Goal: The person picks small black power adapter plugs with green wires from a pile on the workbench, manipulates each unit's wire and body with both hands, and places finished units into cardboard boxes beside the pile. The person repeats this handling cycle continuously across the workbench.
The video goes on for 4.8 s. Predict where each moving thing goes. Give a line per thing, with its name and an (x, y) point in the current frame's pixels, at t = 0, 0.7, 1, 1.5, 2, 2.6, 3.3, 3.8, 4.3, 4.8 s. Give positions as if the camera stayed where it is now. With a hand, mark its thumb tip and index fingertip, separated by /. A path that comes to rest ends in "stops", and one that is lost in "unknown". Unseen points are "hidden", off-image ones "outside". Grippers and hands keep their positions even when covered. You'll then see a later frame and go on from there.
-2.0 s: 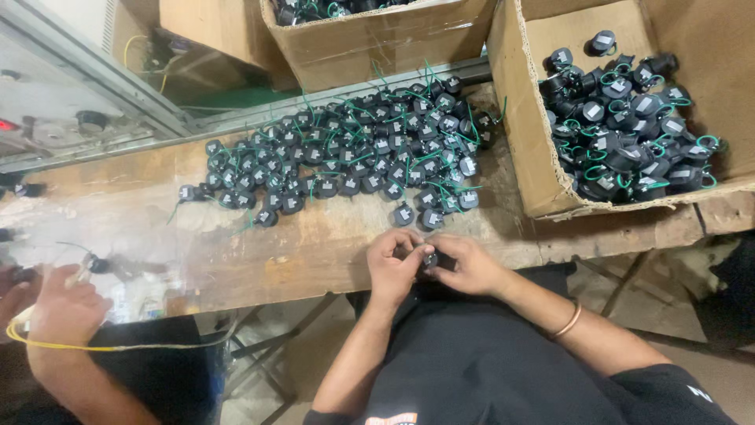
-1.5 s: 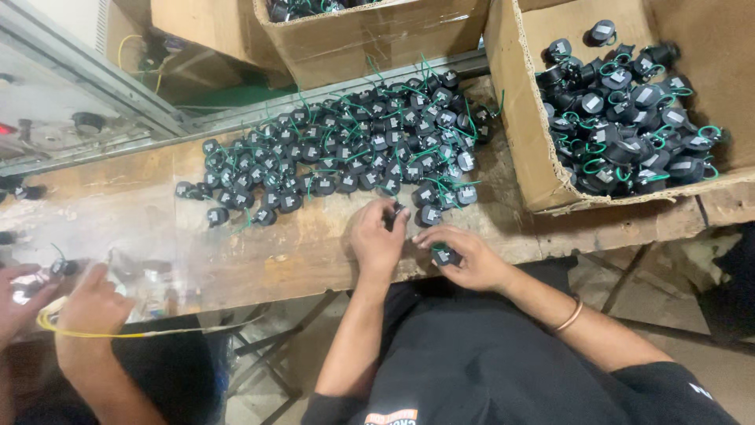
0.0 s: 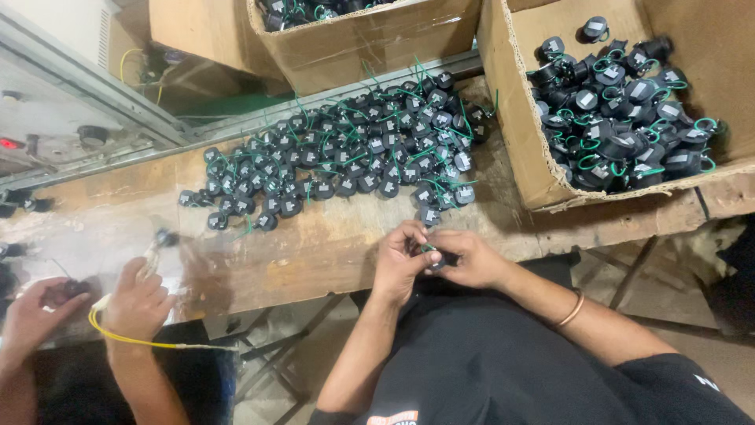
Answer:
black plug with green wire: (434, 261) (449, 239) (440, 258) (443, 254) (444, 253) hidden hidden hidden hidden hidden
black plug with green wire: (346, 187) (346, 187) (350, 200) (356, 220) (371, 223) (432, 258) (432, 262) (451, 254) (454, 258) (453, 260)
left hand: (438, 257)/(422, 245) (398, 213)/(391, 202) (388, 210)/(367, 184) (368, 217)/(339, 199) (360, 215)/(325, 197) (415, 248)/(409, 236) (430, 251)/(413, 244) (380, 207)/(357, 190) (389, 199)/(361, 174) (378, 202)/(358, 193)
right hand: (430, 270)/(425, 251) (435, 256)/(434, 234) (441, 266)/(420, 252) (434, 262)/(423, 257) (437, 260)/(423, 255) (433, 280)/(421, 242) (429, 277)/(424, 248) (438, 280)/(439, 258) stops

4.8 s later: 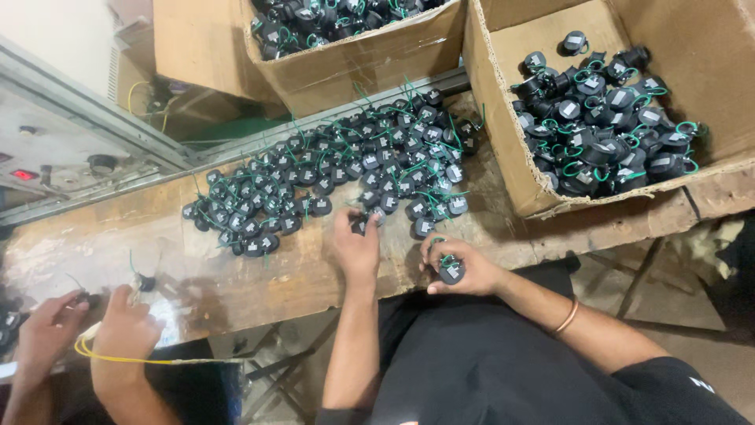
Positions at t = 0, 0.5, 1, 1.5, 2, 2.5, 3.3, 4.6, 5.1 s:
black plug with green wire: (452, 270) (457, 260) (458, 267) (452, 275) (625, 109) hidden hidden hidden hidden
black plug with green wire: (359, 223) (349, 251) (434, 265) (429, 276) (593, 109) hidden hidden hidden hidden
black plug with green wire: (376, 216) (361, 219) (361, 219) (361, 219) (364, 216) (427, 272) (453, 260) (449, 230) (445, 248)
black plug with green wire: hidden hidden hidden hidden hidden hidden (357, 172) hidden (426, 248)
left hand: (377, 216)/(357, 208) (346, 239)/(310, 220) (431, 254)/(427, 241) (422, 265)/(409, 262) (363, 221)/(350, 210) (428, 257)/(417, 248) (372, 179)/(354, 164) (357, 192)/(353, 177) (422, 242)/(416, 231)
right hand: (429, 293)/(442, 272) (431, 281)/(445, 260) (433, 284)/(427, 254) (430, 290)/(423, 264) (594, 135)/(609, 85) (461, 277)/(446, 232) (443, 277)/(441, 254) (440, 245)/(429, 211) (426, 269)/(421, 242)

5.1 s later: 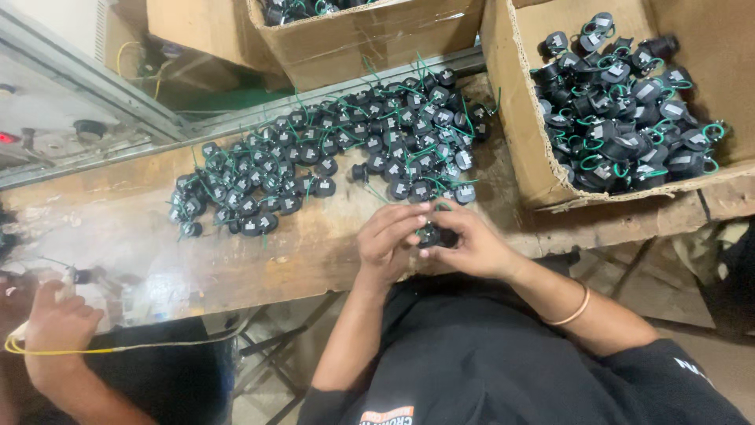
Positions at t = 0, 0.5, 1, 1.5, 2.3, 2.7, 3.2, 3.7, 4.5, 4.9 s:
black plug with green wire: (428, 235) (463, 234) (453, 247) (453, 263) hidden hidden hidden (582, 311) (473, 238) (487, 236)
black plug with green wire: (360, 172) (394, 205) (431, 239) (432, 264) hidden hidden hidden (570, 305) (456, 232) (468, 229)
black plug with green wire: hidden hidden hidden (422, 188) (422, 188) (422, 188) (422, 188) (424, 192) (435, 242) (451, 251)
left hand: (425, 229)/(420, 218) (366, 196)/(381, 184) (420, 221)/(427, 215) (428, 245)/(409, 249) (529, 331)/(557, 298) (583, 340)/(606, 281) (558, 327)/(588, 286) (431, 200)/(421, 186) (438, 228)/(435, 223) (439, 254)/(435, 243)
right hand: (427, 256)/(423, 229) (431, 255)/(442, 234) (424, 265)/(421, 229) (430, 276)/(427, 249) (415, 295)/(401, 282) (413, 305)/(397, 299) (490, 288)/(465, 265) (529, 307)/(553, 287) (451, 249)/(443, 222) (463, 250)/(454, 226)

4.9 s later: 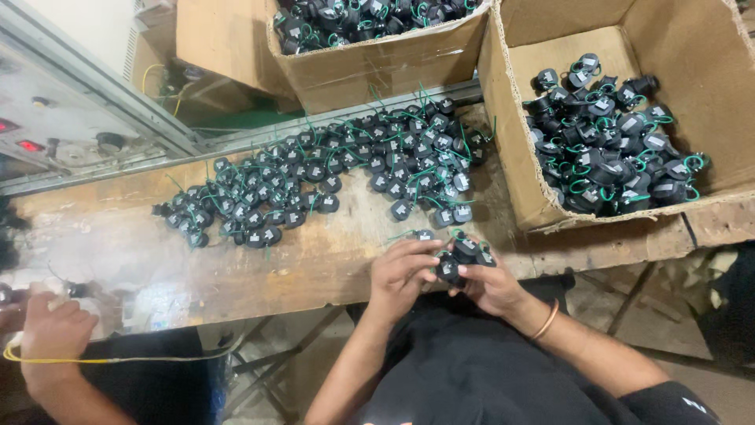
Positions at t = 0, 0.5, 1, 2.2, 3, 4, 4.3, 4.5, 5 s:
black plug with green wire: (484, 257) (561, 280) hidden hidden hidden hidden hidden hidden hidden
black plug with green wire: (465, 249) (529, 275) hidden hidden hidden hidden hidden hidden hidden
black plug with green wire: (448, 270) (508, 276) hidden hidden hidden hidden hidden hidden hidden
black plug with green wire: (423, 236) (423, 236) (423, 236) (423, 236) (421, 243) (461, 279) (451, 296) (457, 290) (446, 295)
black plug with green wire: (400, 210) (400, 210) (396, 218) (457, 291) (470, 283) hidden hidden hidden hidden
left hand: (436, 273)/(432, 261) (368, 233)/(365, 222) (397, 229)/(396, 211) (456, 294)/(441, 289) (399, 226)/(401, 214) (447, 276)/(449, 268) (453, 278)/(435, 272) (319, 215)/(312, 217) (316, 187)/(285, 169)
right hand: (460, 270)/(452, 247) (522, 300)/(510, 275) (596, 119)/(598, 85) (451, 314)/(437, 290) (464, 289)/(450, 276) (451, 295)/(444, 275) (444, 307)/(440, 285) (449, 303)/(442, 286) (439, 305)/(426, 293)

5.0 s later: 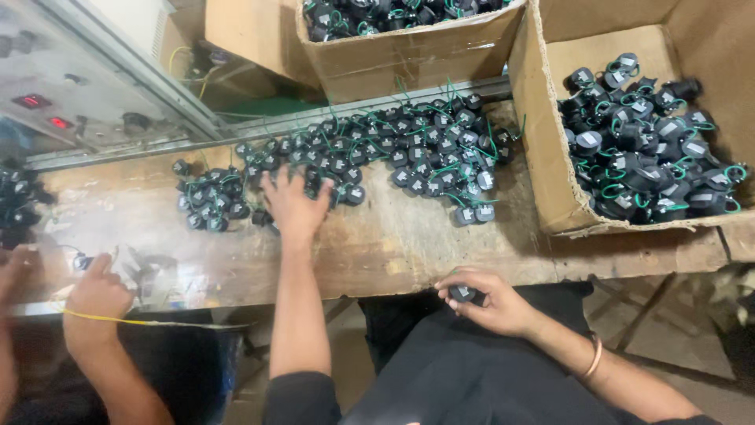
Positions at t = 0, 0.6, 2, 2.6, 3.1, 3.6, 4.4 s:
black plug with green wire: (462, 294) (471, 290) hidden hidden hidden hidden (489, 295)
pile of black plugs with green wires: (357, 159) (405, 173) (404, 178) (403, 174) (412, 177) (405, 178) (404, 178)
left hand: (334, 178)/(304, 158) (436, 208)/(422, 177) (209, 160)/(172, 167) (269, 137)/(251, 120) (364, 160)/(344, 135) (320, 142)/(297, 114) (294, 223)/(275, 205)
right hand: (452, 304)/(440, 291) (458, 297)/(446, 288) (436, 287)/(424, 280) (436, 284)/(422, 278) (432, 288)/(420, 284) (431, 289)/(420, 284) (479, 302)/(468, 299)

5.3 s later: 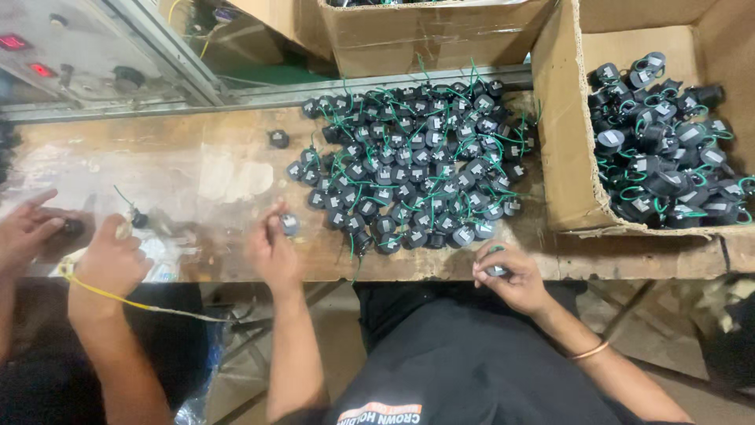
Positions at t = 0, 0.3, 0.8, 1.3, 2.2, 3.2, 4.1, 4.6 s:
black plug with green wire: (288, 224) (463, 284) (470, 296) (491, 282) (477, 286) (522, 257) (522, 251) (518, 260)
black plug with green wire: hidden hidden hidden hidden (454, 279) (505, 243) (506, 235) (502, 245)
black plug with green wire: hidden hidden hidden hidden hidden hidden (406, 225) (476, 263)
left hand: (274, 209)/(277, 196) (450, 262)/(460, 260) (474, 279)/(452, 269) (373, 158)/(373, 152) (439, 253)/(451, 248) (371, 179)/(374, 170) (410, 214)/(411, 210) (463, 268)/(456, 257)
right hand: (475, 272)/(472, 267) (452, 310)/(444, 278) (463, 301)/(461, 283) (460, 291)/(478, 281) (449, 301)/(449, 263) (502, 261)/(495, 230) (503, 253)/(498, 223) (492, 265)/(492, 237)

